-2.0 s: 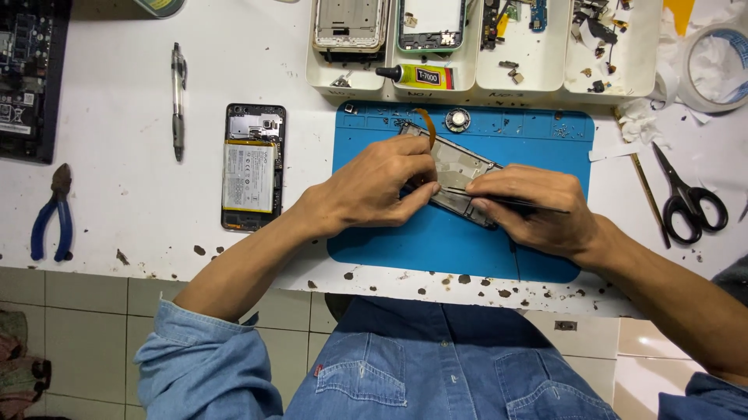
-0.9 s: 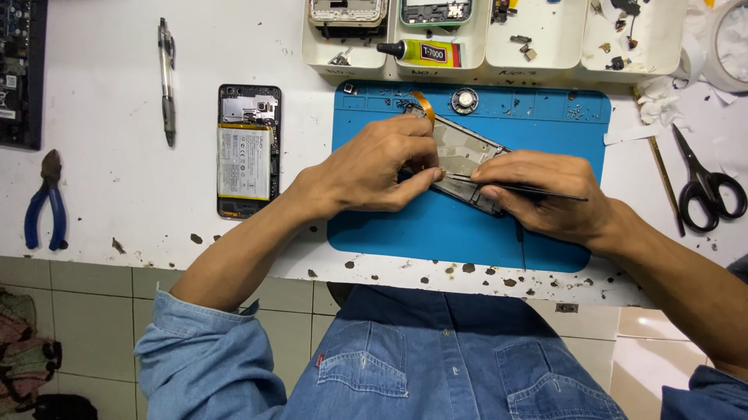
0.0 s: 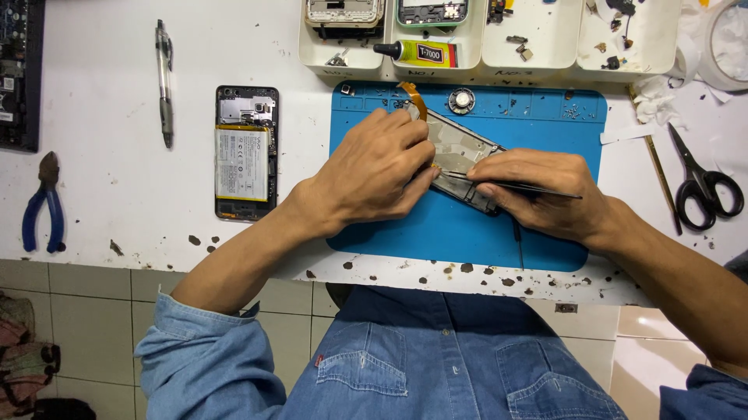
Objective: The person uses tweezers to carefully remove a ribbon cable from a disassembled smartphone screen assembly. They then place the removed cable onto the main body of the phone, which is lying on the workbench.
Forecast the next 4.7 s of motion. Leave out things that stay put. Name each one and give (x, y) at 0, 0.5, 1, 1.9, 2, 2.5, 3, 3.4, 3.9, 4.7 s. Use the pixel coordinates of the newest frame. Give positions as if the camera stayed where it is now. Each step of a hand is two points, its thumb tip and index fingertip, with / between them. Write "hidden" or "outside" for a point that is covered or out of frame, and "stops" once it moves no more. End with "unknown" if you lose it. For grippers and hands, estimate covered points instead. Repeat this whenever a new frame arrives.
orange ribbon cable: (420, 104) (402, 114) (409, 112) (406, 108) (406, 108) (406, 107) (407, 106) (412, 104) (411, 106) (426, 109)

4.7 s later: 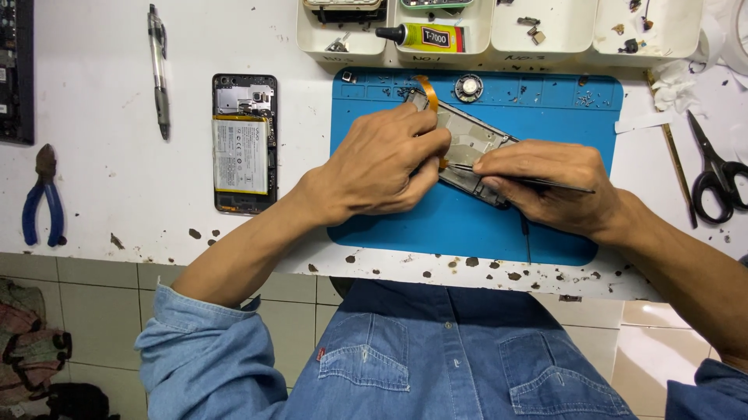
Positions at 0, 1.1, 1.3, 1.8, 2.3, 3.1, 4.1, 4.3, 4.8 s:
orange ribbon cable: (431, 97) (415, 100) stops
left hand: (438, 159)/(434, 153) (442, 158)/(419, 161) stops

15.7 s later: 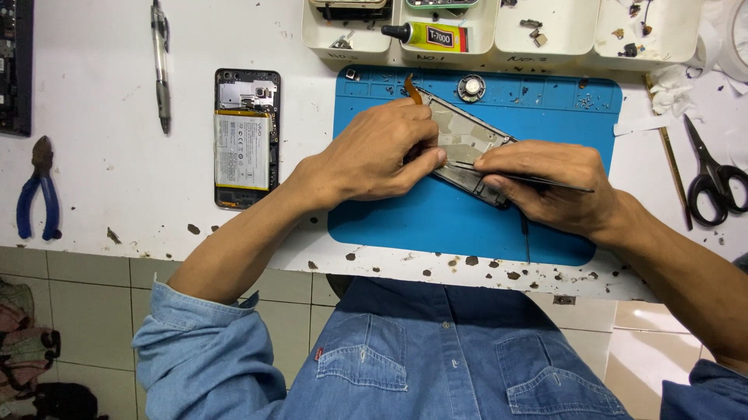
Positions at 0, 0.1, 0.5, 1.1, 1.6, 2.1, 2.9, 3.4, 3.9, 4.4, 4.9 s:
right hand: (483, 184)/(479, 168) (483, 184)/(479, 168) (483, 184)/(479, 168) (484, 184)/(481, 168) (484, 184)/(479, 168) (483, 184)/(479, 168) (485, 184)/(478, 172) (487, 177)/(475, 175) (490, 173)/(483, 163) stops

